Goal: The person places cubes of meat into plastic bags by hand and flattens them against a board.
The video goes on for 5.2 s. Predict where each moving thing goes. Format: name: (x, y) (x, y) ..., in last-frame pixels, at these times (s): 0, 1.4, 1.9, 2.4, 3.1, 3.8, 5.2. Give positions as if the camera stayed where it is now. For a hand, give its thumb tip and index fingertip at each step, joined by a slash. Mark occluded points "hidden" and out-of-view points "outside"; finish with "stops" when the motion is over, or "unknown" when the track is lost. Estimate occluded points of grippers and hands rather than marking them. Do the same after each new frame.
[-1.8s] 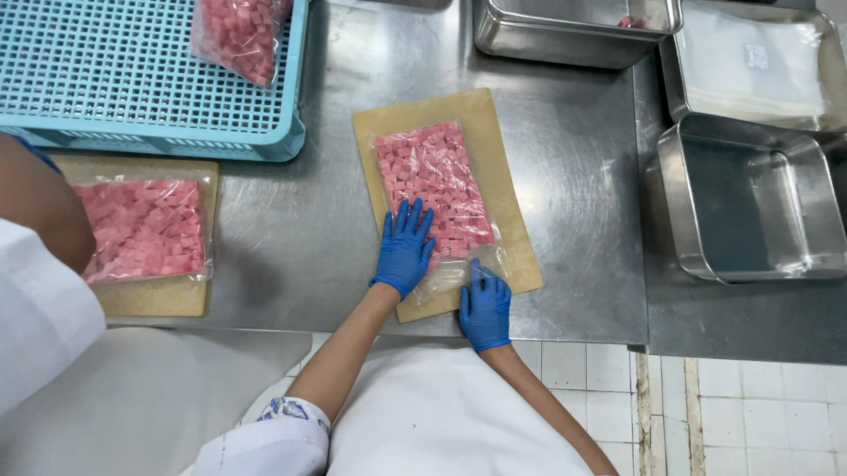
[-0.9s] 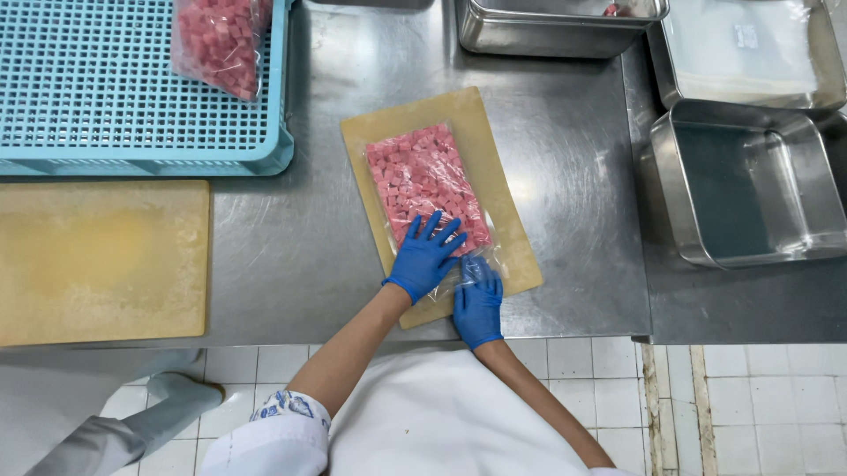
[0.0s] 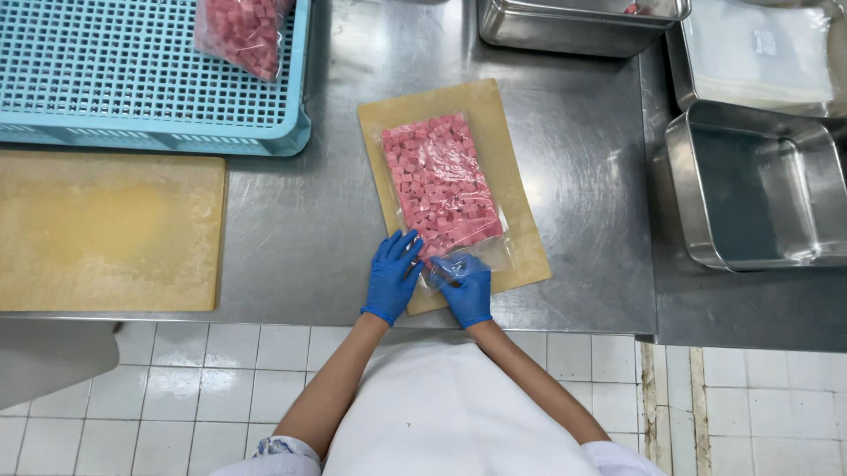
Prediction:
left hand: (424, 267)/(427, 244) (474, 250)/(490, 229) (476, 251)/(497, 232) (477, 249)/(494, 232) (479, 246)/(493, 229) (479, 256)/(496, 236) (449, 233)/(454, 200)
right hand: (429, 273)/(440, 259) (470, 279)/(486, 253) (468, 279)/(480, 254) (471, 280)/(480, 253) (469, 281)/(481, 256) (469, 277)/(477, 255) (444, 258)/(445, 255)

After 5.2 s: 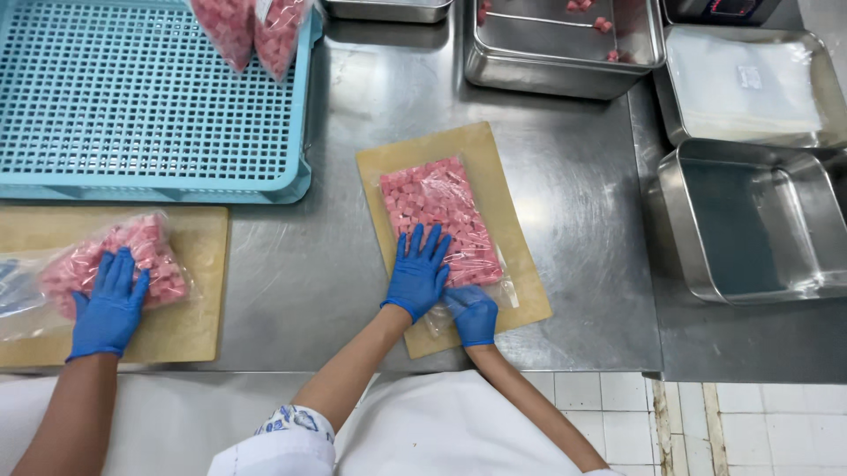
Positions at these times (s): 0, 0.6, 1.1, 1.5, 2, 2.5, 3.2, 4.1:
left hand: (448, 269)/(452, 236) (444, 287)/(440, 248) (435, 287)/(432, 255) (428, 295)/(424, 266) (421, 294)/(425, 269) (417, 298)/(412, 277) (421, 302)/(418, 309) (436, 258)/(443, 229)
right hand: (444, 293)/(445, 290) (452, 281)/(455, 283) (441, 294)/(437, 284) (445, 293)/(436, 286) (432, 303)/(434, 299) (422, 299)/(428, 299) (424, 293)/(427, 299) (449, 302)/(437, 293)

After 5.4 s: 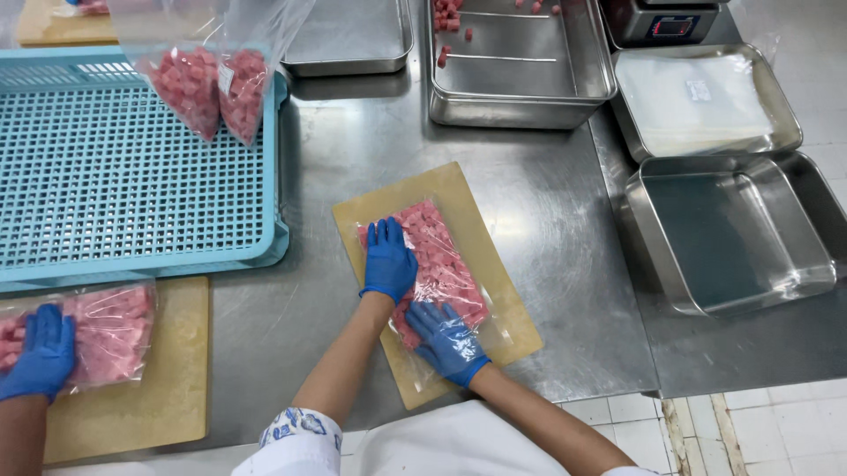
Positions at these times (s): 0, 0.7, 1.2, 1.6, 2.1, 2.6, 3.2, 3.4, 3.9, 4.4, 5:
left hand: (408, 253)/(399, 226) (451, 274)/(451, 245) (484, 326)/(491, 297) (483, 317)/(493, 293) (413, 303)/(396, 274) (429, 327)/(430, 294) (420, 374)/(425, 353) (416, 379)/(427, 358) (415, 369)/(422, 357) (414, 368)/(416, 364) (417, 362)/(410, 351)
right hand: (420, 352)/(410, 318) (428, 334)/(434, 298) (462, 363)/(474, 328) (460, 345)/(468, 318) (429, 383)/(421, 359) (425, 377)/(412, 355) (510, 352)/(508, 338) (498, 313)/(509, 310) (512, 315)/(511, 306) (512, 327)/(502, 327) (504, 317)/(487, 321)

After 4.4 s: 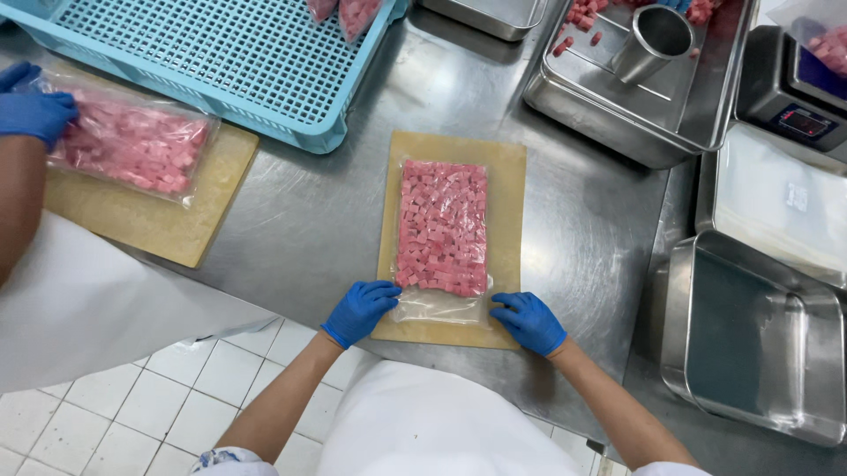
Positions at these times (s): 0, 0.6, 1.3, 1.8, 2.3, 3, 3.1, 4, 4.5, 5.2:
flattened plastic bag of meat cubes: (442, 231) (441, 230) (442, 226) (441, 223) (442, 226) (434, 205) (433, 205) (483, 234) (476, 211) outside
left hand: (394, 305)/(398, 304) (400, 301)/(399, 288) (405, 276)/(401, 280) (403, 275)/(399, 280) (397, 273)/(394, 280) (428, 259)/(441, 221) (429, 233)/(438, 218) (466, 215)/(461, 185) (465, 176)/(454, 161) outside/(125, 3)
right hand: (499, 317)/(490, 313) (497, 305)/(479, 300) (487, 285)/(489, 290) (488, 279)/(492, 287) (455, 298)/(448, 289) (471, 244)/(462, 229) (479, 238)/(467, 222) (528, 207)/(527, 188) (521, 161)/(524, 153) (512, 214)/(506, 208)

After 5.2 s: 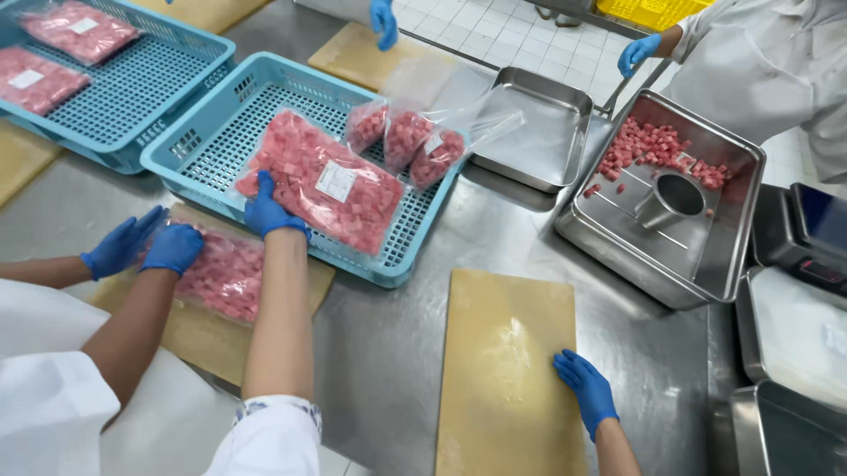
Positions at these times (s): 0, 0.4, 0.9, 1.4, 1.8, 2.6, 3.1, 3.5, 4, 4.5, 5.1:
flattened plastic bag of meat cubes: (322, 181) (292, 179) (301, 189) stops
loosely filled plastic bag of meat cubes: (406, 132) (406, 132) (406, 132) (406, 132) (475, 150) (500, 379) (506, 359) (493, 371) (440, 384) (503, 368) (560, 382)
yellow cutting board: (511, 377) (511, 377) (511, 377) (511, 377) (511, 377) (511, 377) (501, 370) (452, 366) (461, 371) (531, 394) (529, 393)
left hand: (267, 172)/(265, 180) (251, 161)/(247, 175) (319, 178)/(276, 153) (465, 150)/(467, 145) (507, 124)/(487, 138) (465, 410)/(464, 410) (480, 371)/(481, 354) (492, 400)/(491, 382) (397, 412)/(402, 408) (464, 318)/(470, 324) (544, 378)/(553, 367)
right hand: (572, 361)/(563, 352) (571, 361)/(567, 352) (572, 372)/(567, 364) (573, 376)/(567, 367) (581, 377)/(576, 367) (596, 428)/(596, 414) (537, 471)/(565, 446) (550, 386)/(553, 373) (543, 350)/(563, 330) outside (561, 407)/(555, 411)

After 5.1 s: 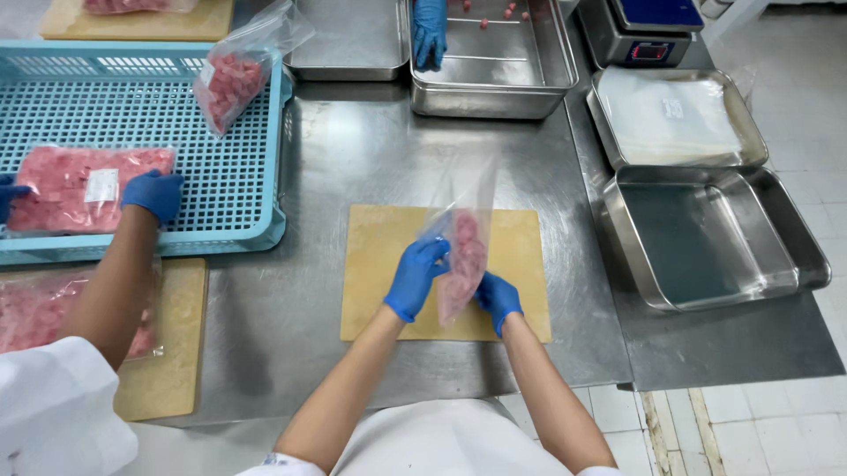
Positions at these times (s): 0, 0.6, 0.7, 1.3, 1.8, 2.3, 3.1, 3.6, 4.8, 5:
loosely filled plastic bag of meat cubes: (463, 251) (458, 268) (459, 264) (443, 265) stops
left hand: (442, 255)/(446, 242) (414, 292)/(415, 272) (404, 312)/(403, 298) (390, 280)/(375, 274) (383, 288)/(370, 283) (389, 251)/(377, 252) (384, 264)/(379, 257) (364, 245)/(352, 238) (376, 247)/(369, 241) (379, 251)/(370, 247)
right hand: (474, 271)/(472, 277) (510, 246)/(523, 243) (513, 250)/(531, 245) (462, 265)/(476, 237) (435, 266)/(438, 238) (406, 269)/(404, 243) (396, 266)/(401, 237) (432, 268)/(439, 240) stops

